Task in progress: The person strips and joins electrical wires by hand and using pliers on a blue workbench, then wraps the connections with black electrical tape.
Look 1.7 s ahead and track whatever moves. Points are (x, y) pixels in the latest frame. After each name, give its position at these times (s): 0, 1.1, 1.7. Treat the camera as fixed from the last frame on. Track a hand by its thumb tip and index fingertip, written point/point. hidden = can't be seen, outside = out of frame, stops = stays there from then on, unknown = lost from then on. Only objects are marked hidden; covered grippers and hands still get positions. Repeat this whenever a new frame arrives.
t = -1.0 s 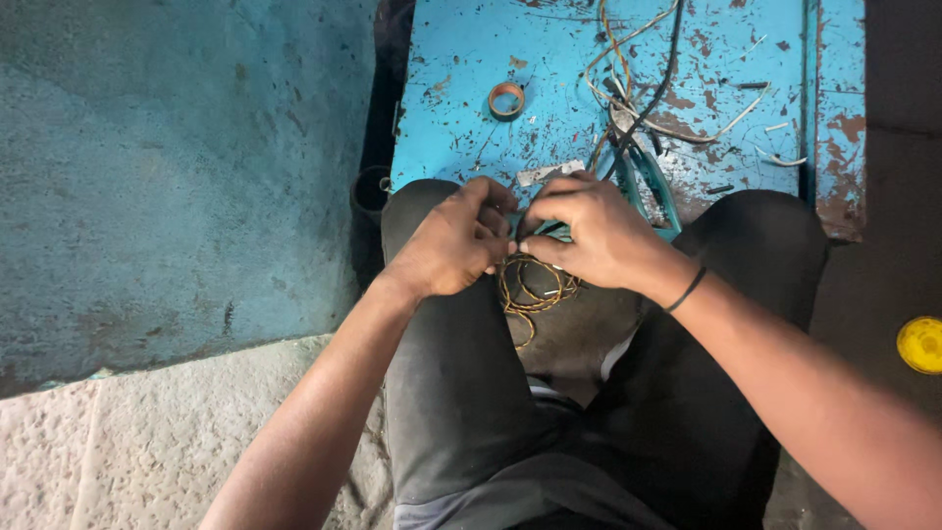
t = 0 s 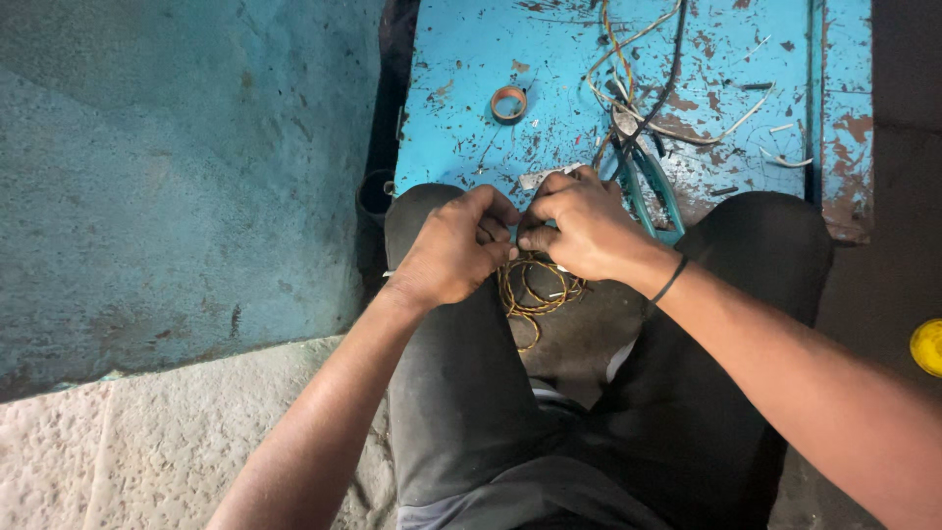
black cable with red clip: (670, 84) (689, 82) (718, 33)
left hand: (510, 253)/(507, 223) (503, 241)/(505, 222) (482, 254)/(498, 204)
right hand: (530, 246)/(535, 230) (538, 265)/(540, 233) (664, 141)/(665, 131)

